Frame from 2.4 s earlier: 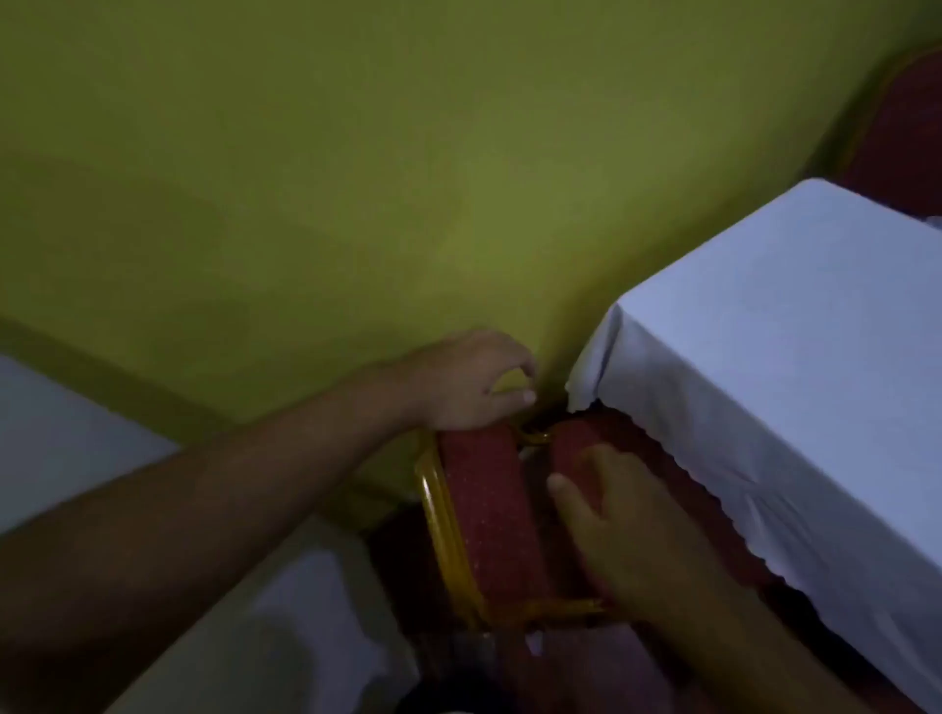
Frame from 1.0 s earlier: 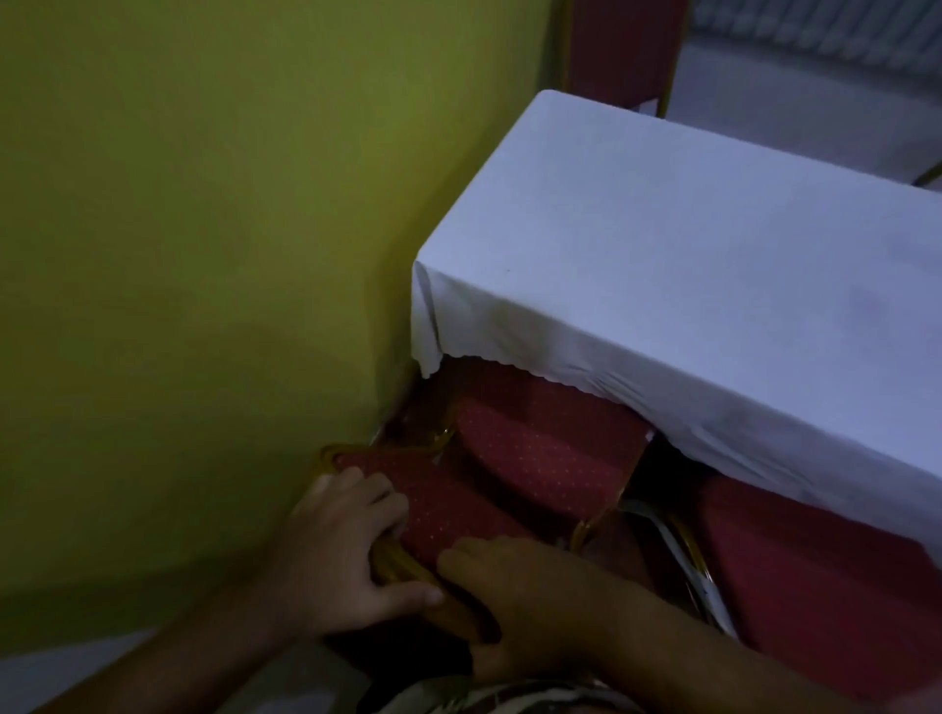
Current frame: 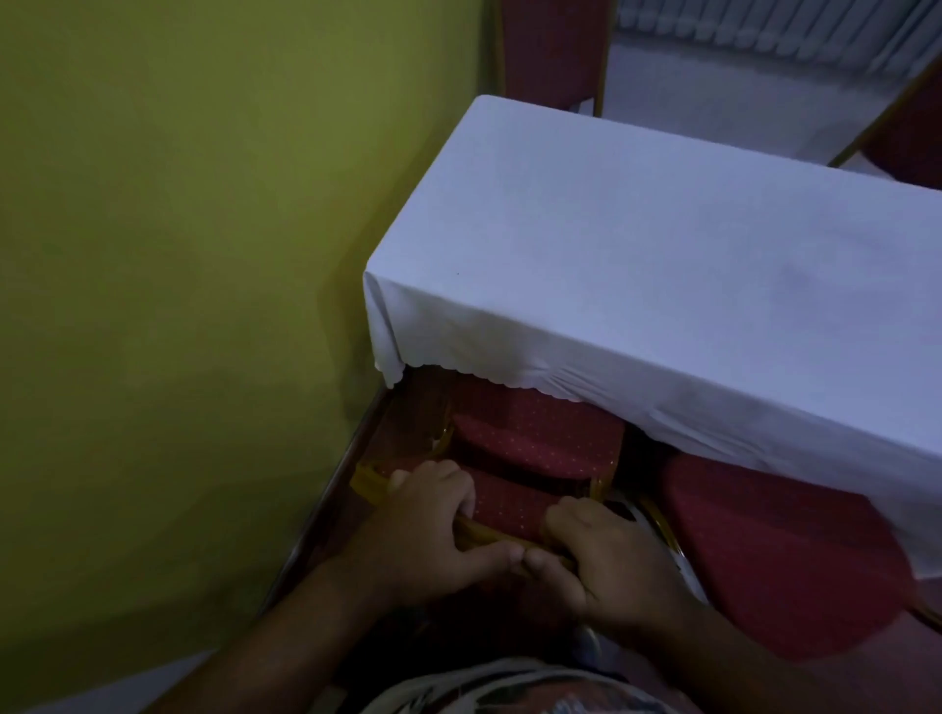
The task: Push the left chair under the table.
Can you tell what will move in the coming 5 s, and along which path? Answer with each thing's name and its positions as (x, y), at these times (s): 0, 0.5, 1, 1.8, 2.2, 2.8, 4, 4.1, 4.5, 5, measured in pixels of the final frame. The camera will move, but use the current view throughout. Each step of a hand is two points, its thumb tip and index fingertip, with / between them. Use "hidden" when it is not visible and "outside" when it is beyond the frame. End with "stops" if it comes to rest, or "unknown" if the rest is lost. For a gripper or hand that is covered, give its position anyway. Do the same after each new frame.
red padded chair with gold frame: (508, 474) (504, 492) (497, 479) (458, 461) stops
red padded chair with gold frame: (787, 574) (787, 574) (787, 574) (787, 574) (787, 574) (787, 574) outside outside outside outside
left hand: (521, 547)/(462, 524) (504, 573)/(452, 551) (493, 534)/(442, 521) (836, 615)/(756, 539) outside outside outside outside outside outside
right hand: (527, 550)/(554, 550) (524, 571)/(547, 577) (510, 547)/(536, 550) (895, 653)/(903, 592) outside outside outside outside outside outside

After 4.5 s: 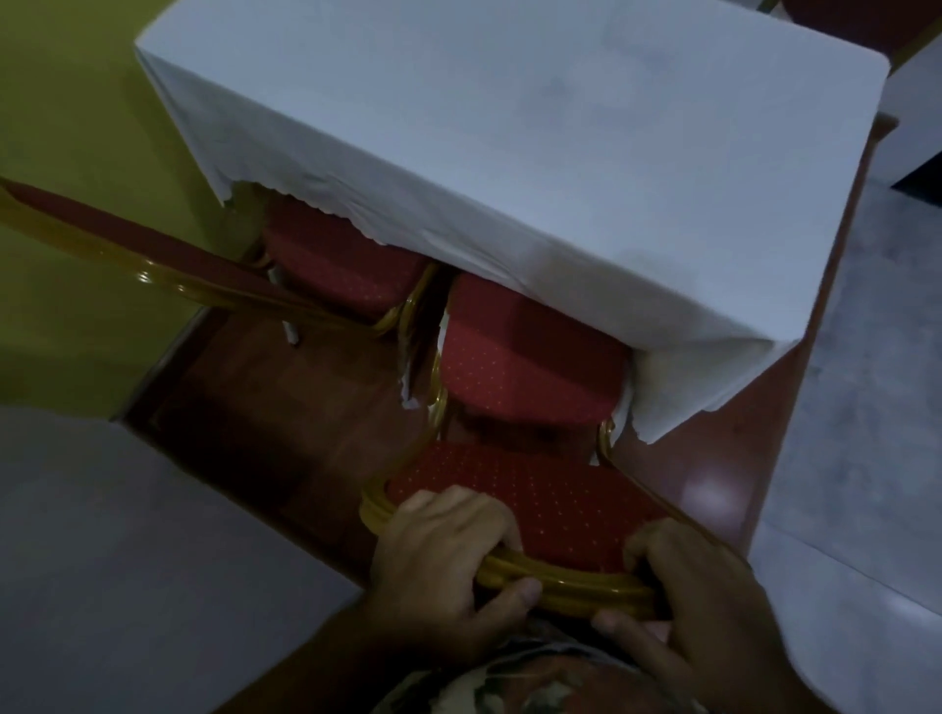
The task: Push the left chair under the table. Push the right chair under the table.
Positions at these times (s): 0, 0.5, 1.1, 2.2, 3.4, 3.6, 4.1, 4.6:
red padded chair with gold frame: (527, 439) (493, 398) (494, 383) (473, 354) stops
left hand: (540, 571)/(516, 554) (450, 447)/(427, 442) (460, 424)/(435, 423) outside outside outside outside outside
right hand: (598, 607)/(626, 576) (489, 467)/(521, 482) (496, 450)/(530, 465) outside outside outside outside outside

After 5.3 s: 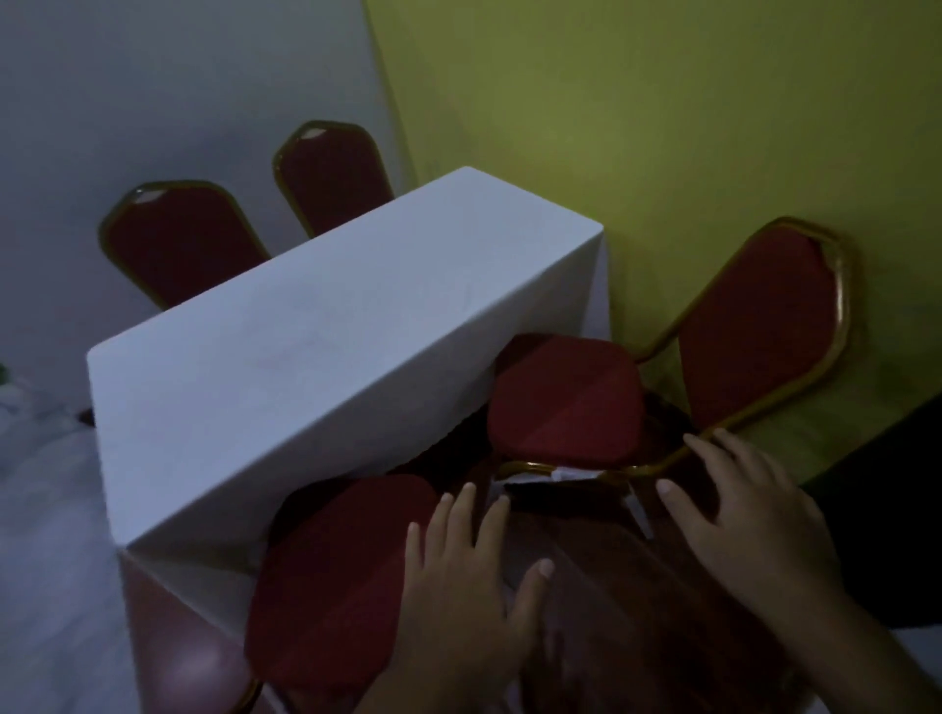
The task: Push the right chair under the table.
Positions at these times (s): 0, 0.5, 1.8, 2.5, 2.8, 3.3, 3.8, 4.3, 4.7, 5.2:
red padded chair with gold frame: (655, 383) (655, 383) (659, 387) (608, 420) (593, 422) (562, 413) (545, 390) (546, 375) stops
left hand: (546, 567)/(507, 481) (736, 373)/(678, 343) (846, 323)/(806, 293) (737, 386)/(714, 351) (721, 361)/(688, 379) (649, 350)/(635, 371) (622, 327)/(609, 347) (624, 307)/(612, 329) (624, 302)/(611, 322) (621, 301)/(608, 318)
right hand: (663, 485)/(687, 440) (796, 340)/(796, 308) (847, 282)/(812, 260) (746, 340)/(739, 332) (716, 351)/(719, 343) (659, 344)/(671, 338) (637, 319)/(651, 315) (637, 298)/(650, 298) (635, 296)/(649, 292) (632, 289)/(650, 284)

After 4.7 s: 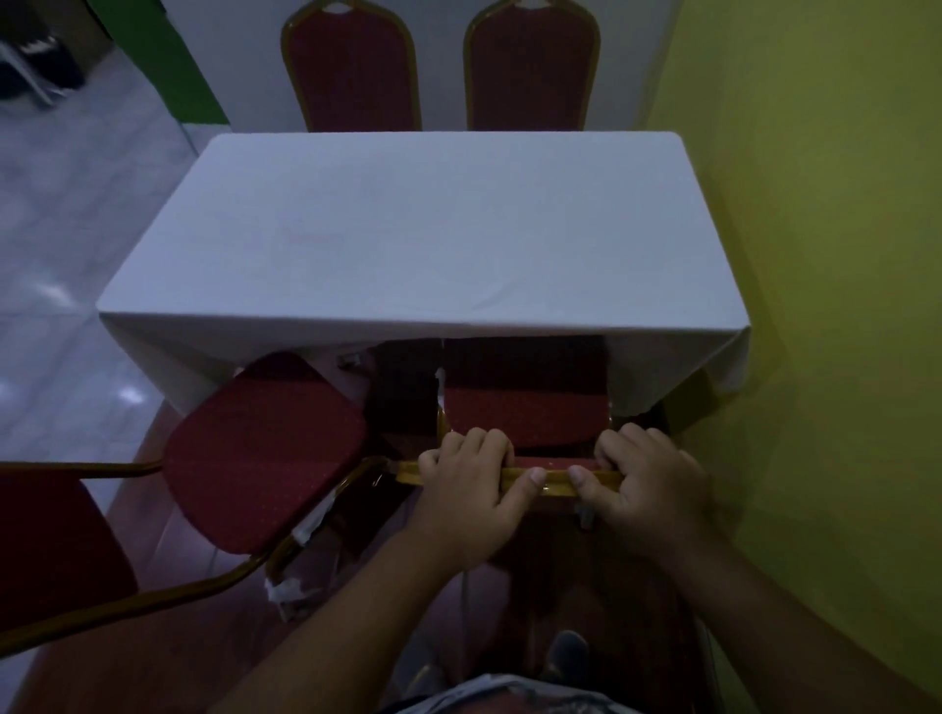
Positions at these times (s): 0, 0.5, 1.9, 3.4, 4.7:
red padded chair with gold frame: (527, 430) (514, 429) (559, 423) stops
red padded chair with gold frame: (184, 508) (184, 508) (46, 504) (217, 525) (250, 428)
left hand: (536, 467)/(510, 473) (540, 462)/(515, 464) outside outside/(1, 640) (88, 454)/(85, 466)
right hand: (572, 469)/(610, 477) (580, 458)/(619, 470) outside (27, 637)/(79, 645) (136, 445)/(178, 464)

